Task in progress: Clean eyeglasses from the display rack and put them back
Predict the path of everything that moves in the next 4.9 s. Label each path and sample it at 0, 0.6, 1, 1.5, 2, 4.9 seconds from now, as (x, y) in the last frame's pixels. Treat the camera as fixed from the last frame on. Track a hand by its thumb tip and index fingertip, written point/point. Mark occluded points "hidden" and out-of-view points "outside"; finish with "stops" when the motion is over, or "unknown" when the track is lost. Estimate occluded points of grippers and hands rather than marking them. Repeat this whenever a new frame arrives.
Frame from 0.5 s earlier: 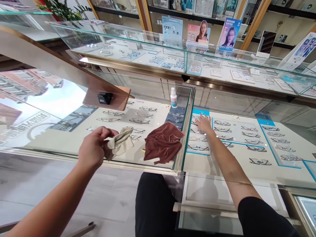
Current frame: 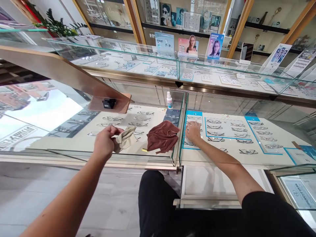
beige cleaning cloth: (125, 138) (127, 137) (128, 135) (128, 132) (129, 131) (129, 156)
wooden tabletop mirror: (69, 78) (69, 78) (69, 78) (69, 78) (69, 78) (252, 126)
white glass-fronted drawer: (220, 186) (220, 186) (228, 190) (227, 175) (226, 174) hidden
right hand: (186, 129)/(185, 128) (200, 171)/(199, 169) (237, 186)/(238, 170) (233, 155)/(239, 145) (219, 156)/(227, 139) (259, 106)/(238, 119)

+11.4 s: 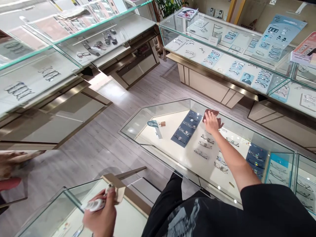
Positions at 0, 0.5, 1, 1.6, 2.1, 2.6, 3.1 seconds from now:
beige cleaning cloth: (118, 193) (147, 193) (140, 182) (172, 157) (163, 155) (173, 139) (179, 138)
dark red-brown cloth: (213, 119) (197, 163) (223, 121) (208, 178) (225, 143) (230, 159) (222, 175)
small white spray bottle: (96, 205) (130, 202) (123, 190) (160, 156) (151, 155) (164, 134) (171, 134)
left hand: (112, 187)/(106, 197) (143, 189)/(138, 195) (138, 178)/(132, 186) (172, 150)/(166, 155) (163, 150)/(156, 153) (175, 133)/(169, 135) (181, 135)/(175, 137)
right hand: (205, 118)/(205, 112) (188, 175)/(184, 164) (216, 120)/(216, 114) (198, 178)/(200, 165) (217, 137)/(221, 131) (222, 153)/(228, 146) (215, 167)/(222, 160)

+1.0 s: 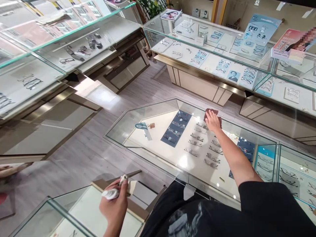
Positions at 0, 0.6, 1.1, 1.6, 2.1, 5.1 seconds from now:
beige cleaning cloth: (129, 185) (160, 157) (152, 156) (161, 139) (168, 138) hidden
dark red-brown cloth: (213, 118) (200, 175) (216, 139) (221, 155) (215, 171) (198, 142)
small white spray bottle: (111, 194) (148, 157) (139, 157) (151, 135) (159, 134) hidden
left hand: (126, 180)/(121, 189) (159, 151)/(154, 155) (151, 151)/(145, 155) (162, 133)/(157, 136) (169, 135)/(163, 137) unknown
right hand: (206, 117)/(206, 112) (190, 176)/(192, 163) (208, 135)/(211, 128) (213, 150)/(219, 143) (207, 164)/(214, 157) (189, 142)/(194, 133)

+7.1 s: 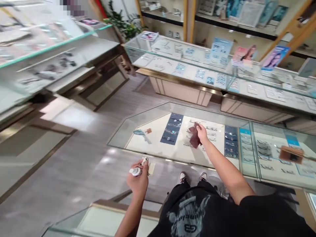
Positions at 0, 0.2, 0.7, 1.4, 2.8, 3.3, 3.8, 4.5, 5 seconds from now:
beige cleaning cloth: (149, 167) (168, 142) (182, 146) (183, 150) (184, 153) (185, 154) (188, 153) (183, 150) (174, 143)
dark red-brown cloth: (196, 136) (189, 120) (181, 128) stops
small white spray bottle: (135, 171) (158, 147) (173, 148) (171, 150) (173, 157) (175, 159) (171, 153) (166, 140) (157, 131)
left hand: (146, 161)/(142, 168) (166, 143)/(162, 147) (179, 143)/(175, 145) (174, 145)/(171, 144) (177, 152)/(174, 156) (178, 154)/(175, 159) (175, 147)/(171, 151) (171, 137)/(169, 137) (160, 129)/(160, 132)
right hand: (196, 125)/(193, 122) (190, 118)/(190, 112) (211, 193)/(210, 199) (230, 201)/(229, 201) unknown

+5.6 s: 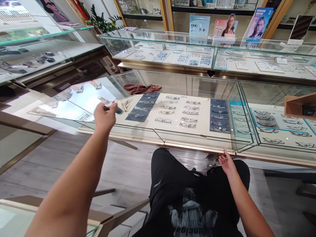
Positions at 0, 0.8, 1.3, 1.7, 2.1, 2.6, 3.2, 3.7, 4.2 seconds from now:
small white spray bottle: (109, 105) (107, 107) (113, 110) stops
white glass-fronted drawer: (198, 149) (196, 156) (196, 160) stops
dark metal-framed eyeglasses: (219, 129) (219, 129) (219, 129) (219, 129) (219, 129) (221, 130) (228, 159) (256, 148) (229, 112)
left hand: (116, 104)/(113, 104) (114, 118)/(106, 115) (196, 159)/(196, 158) (212, 148)/(212, 148) (216, 133)/(215, 136) (216, 132)/(216, 132) (214, 163)/(214, 163) (229, 156)/(229, 156) (217, 113)/(215, 114)
right hand: (223, 149)/(224, 153) (232, 174)/(232, 174) (262, 130)/(261, 130) (258, 130)/(257, 133) (258, 133)/(258, 137) (258, 134)/(258, 138) (259, 132)/(258, 136) stops

